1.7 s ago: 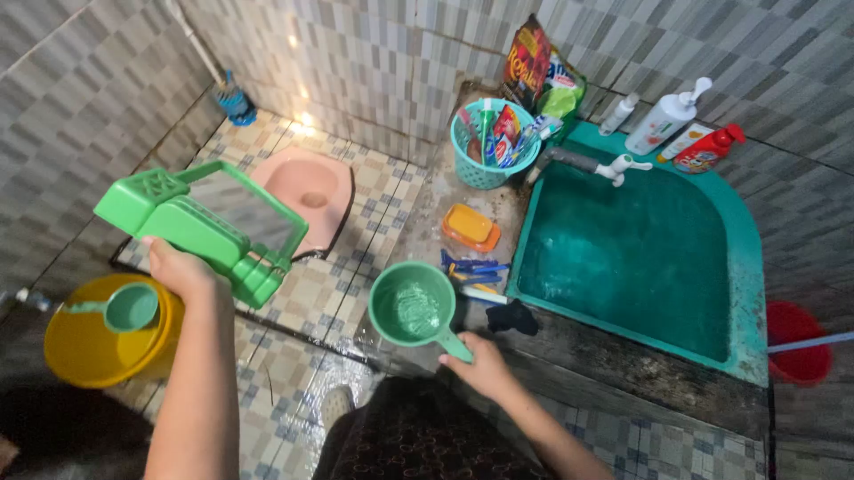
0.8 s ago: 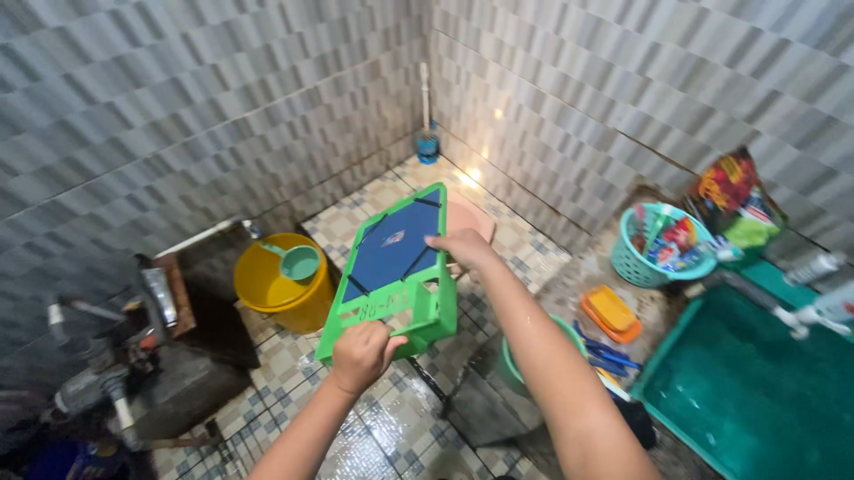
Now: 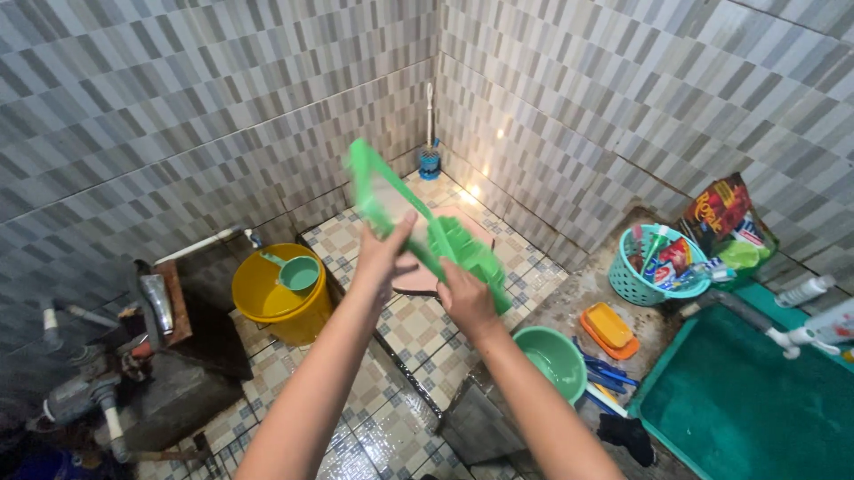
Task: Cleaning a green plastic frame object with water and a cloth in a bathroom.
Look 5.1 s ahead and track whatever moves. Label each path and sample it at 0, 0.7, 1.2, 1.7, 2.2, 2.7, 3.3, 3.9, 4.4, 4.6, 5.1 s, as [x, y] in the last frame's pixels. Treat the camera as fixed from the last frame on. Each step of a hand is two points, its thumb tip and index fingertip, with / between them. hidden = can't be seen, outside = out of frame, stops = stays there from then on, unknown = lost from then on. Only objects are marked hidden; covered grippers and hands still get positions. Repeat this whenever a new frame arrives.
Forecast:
green plastic framed mirror: [424, 229] [358, 271] [357, 285] [386, 306] [415, 289] [440, 273] [443, 260] [430, 183] [446, 118] [454, 112] [460, 107]
large green water dipper: [548, 365] [548, 365] [548, 365] [548, 365] [548, 365] [548, 365] [548, 365] [513, 247] [485, 139] [488, 123] [491, 107]
black cloth: [626, 436] [612, 428] [619, 434] [521, 361] [526, 373] [585, 347] [564, 323] stops
left hand: [410, 217]/[386, 211] [367, 321]/[369, 340] [370, 340]/[368, 343] [388, 366]/[371, 355] [399, 347]/[394, 345] [419, 323]/[415, 324] [425, 302]/[422, 292] [418, 217]/[418, 221] [435, 140]/[434, 146] [444, 130]/[444, 133] [451, 127]/[449, 125]
right hand: [441, 282]/[443, 257] [608, 426]/[626, 407] [621, 446]/[632, 418] [524, 371]/[524, 352] [538, 393]/[533, 370] [581, 360]/[588, 344] [585, 373]/[593, 377] [506, 320]/[511, 336] [471, 195]/[481, 199] [472, 178]/[481, 184] [475, 160]/[485, 167]

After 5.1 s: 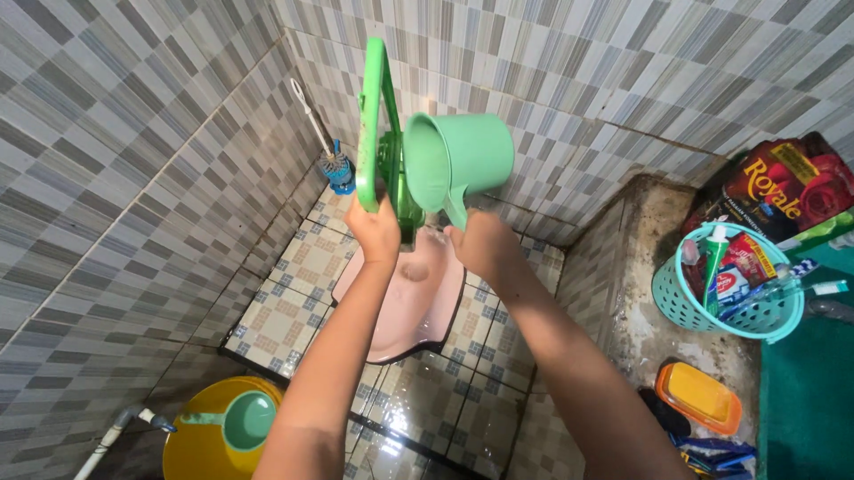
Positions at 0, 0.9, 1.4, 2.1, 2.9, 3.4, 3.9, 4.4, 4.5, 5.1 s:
green plastic framed mirror: [383, 147] [374, 136] [373, 136] [314, 156] [302, 176] [369, 219] [331, 208] [327, 212] [319, 206] [243, 231]
large green water dipper: [456, 157] [439, 144] [437, 131] [561, 182] outside [818, 419] outside [558, 297] [502, 290] [470, 323]
left hand: [384, 186]/[379, 182] [374, 172]/[371, 174] [374, 175]/[369, 173] [290, 185]/[295, 192] [230, 196]/[249, 200] [287, 230]/[296, 228] [295, 238]/[303, 237] [303, 229]/[308, 232] [295, 225]/[297, 226] [205, 253]/[221, 253]
right hand: [448, 228]/[465, 229] [439, 227]/[456, 224] [437, 229]/[455, 221] [537, 267]/[545, 276] [845, 474]/[825, 468] [774, 441]/[775, 439] outside [605, 366]/[608, 370] [540, 349]/[540, 343] [499, 361]/[503, 362]

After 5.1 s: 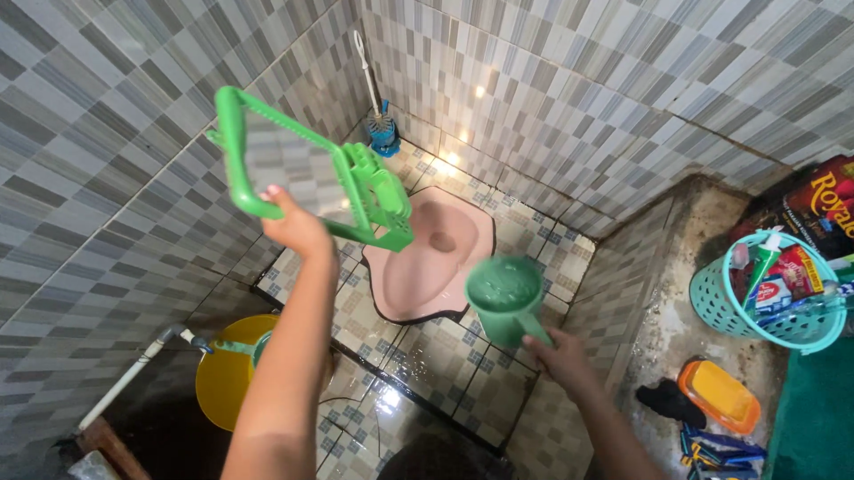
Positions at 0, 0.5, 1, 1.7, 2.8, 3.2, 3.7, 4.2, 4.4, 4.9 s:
green plastic framed mirror: [307, 171] [241, 159] [236, 145] [241, 177] [393, 116] [397, 99] [402, 109] [405, 116] [407, 114] [375, 123]
large green water dipper: [504, 296] [498, 319] [357, 329] [409, 243] [475, 145] [480, 143] [496, 119] [496, 92] [497, 106] [566, 79]
left hand: [271, 186]/[283, 189] [195, 178]/[195, 177] [183, 171]/[203, 170] [195, 198]/[195, 199] [385, 129]/[385, 136] [386, 107]/[388, 114] [379, 108]/[384, 116] [384, 115]/[386, 120] [381, 115]/[387, 124] [321, 128]/[336, 133]
right hand: [526, 337]/[527, 340] [490, 332]/[502, 337] [370, 334]/[372, 336] [407, 250]/[416, 262] [485, 211]/[503, 200] [483, 213]/[504, 205] [491, 184]/[508, 174] [490, 161]/[509, 143] [493, 178]/[513, 169] [555, 194]/[574, 192]

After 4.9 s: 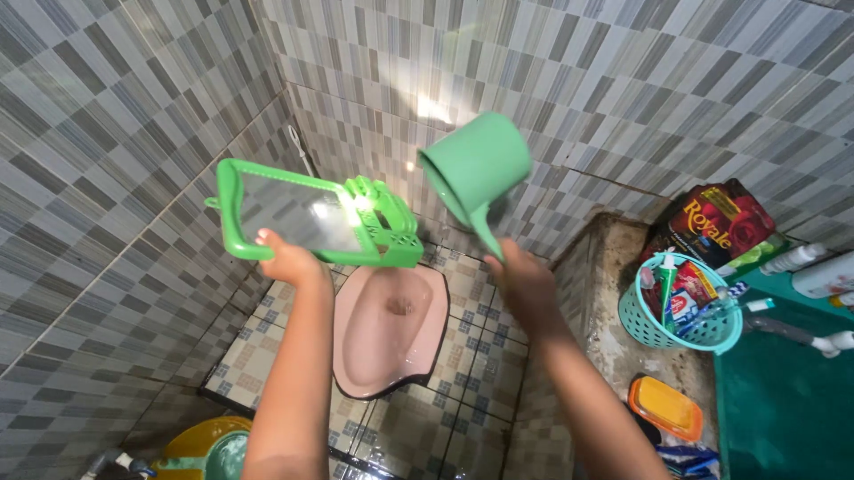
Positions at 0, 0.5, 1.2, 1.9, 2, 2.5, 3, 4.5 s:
green plastic framed mirror: [314, 219] [292, 234] [349, 319] outside outside outside outside outside
large green water dipper: [475, 163] [739, 302] outside outside outside outside outside outside
black cloth: [646, 427] [646, 427] [646, 427] [646, 427] [646, 427] [646, 427] [600, 401] outside
left hand: [260, 231]/[277, 232] [229, 248]/[238, 250] [290, 364]/[289, 337] outside outside outside outside outside
right hand: [484, 261]/[500, 257] [709, 410]/[725, 404] outside outside outside outside [613, 408]/[606, 396] outside

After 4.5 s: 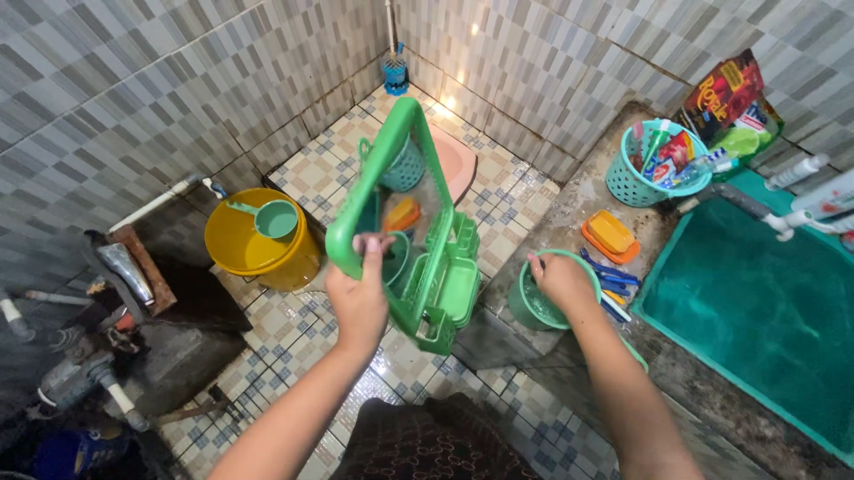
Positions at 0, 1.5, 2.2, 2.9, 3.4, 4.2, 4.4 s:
green plastic framed mirror: [407, 229] [574, 173] [563, 177] [580, 184] [547, 205] [569, 186] [582, 192]
black cloth: [539, 265] [507, 218] [500, 223] [532, 253] [527, 265] [518, 286] [521, 271]
left hand: [374, 240]/[381, 241] [536, 244]/[529, 216] [528, 249]/[515, 227] [551, 236]/[529, 205] [533, 308]/[496, 284] [522, 292]/[494, 272] [534, 292]/[506, 272]
right hand: [529, 258]/[541, 269] [507, 241]/[501, 231] [503, 253]/[496, 239] [545, 286]/[521, 271] [540, 318]/[517, 302] [523, 291]/[507, 290] [532, 284]/[521, 279]

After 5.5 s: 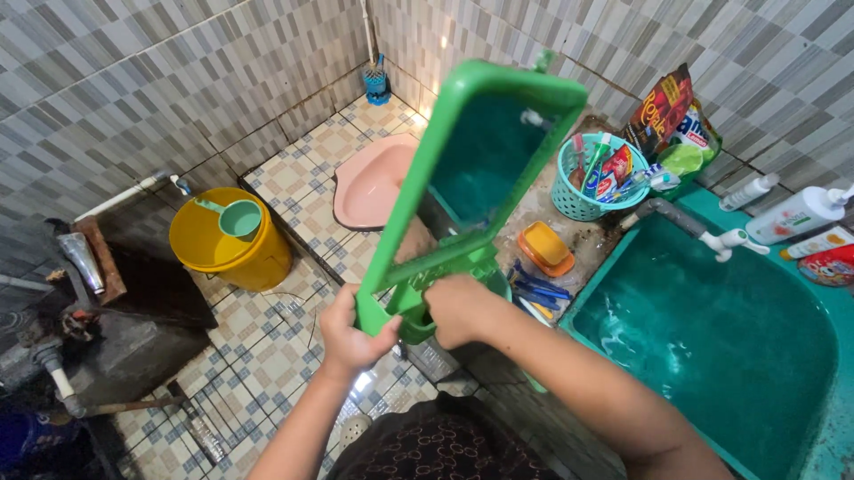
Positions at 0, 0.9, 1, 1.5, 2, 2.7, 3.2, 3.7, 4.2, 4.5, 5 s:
green plastic framed mirror: [467, 197] [393, 172] [370, 181] [343, 217] [374, 180] [361, 170] [378, 150] [342, 196] [313, 200] [323, 191] [339, 183]
black cloth: hidden [496, 223] [525, 249] [467, 305] [446, 251] [403, 205] [450, 221] [494, 237] [471, 315] [478, 260] [476, 213]
left hand: [399, 318]/[374, 295] [333, 241]/[352, 249] [304, 234]/[330, 244] [278, 263]/[310, 260] [330, 249]/[359, 246] [396, 265]/[388, 271] [267, 208]/[206, 192] [294, 217]/[287, 210] [266, 238]/[267, 232] [279, 227]/[278, 223] [298, 217]/[296, 212]
right hand: [447, 329]/[437, 319] [504, 215]/[519, 209] [531, 229]/[542, 224] [455, 328]/[462, 321] [444, 253]/[446, 243] [374, 217]/[398, 181] [444, 212]/[441, 197] [476, 242]/[490, 226] [472, 325]/[467, 307] [481, 265]/[472, 254] [467, 238]/[468, 209]

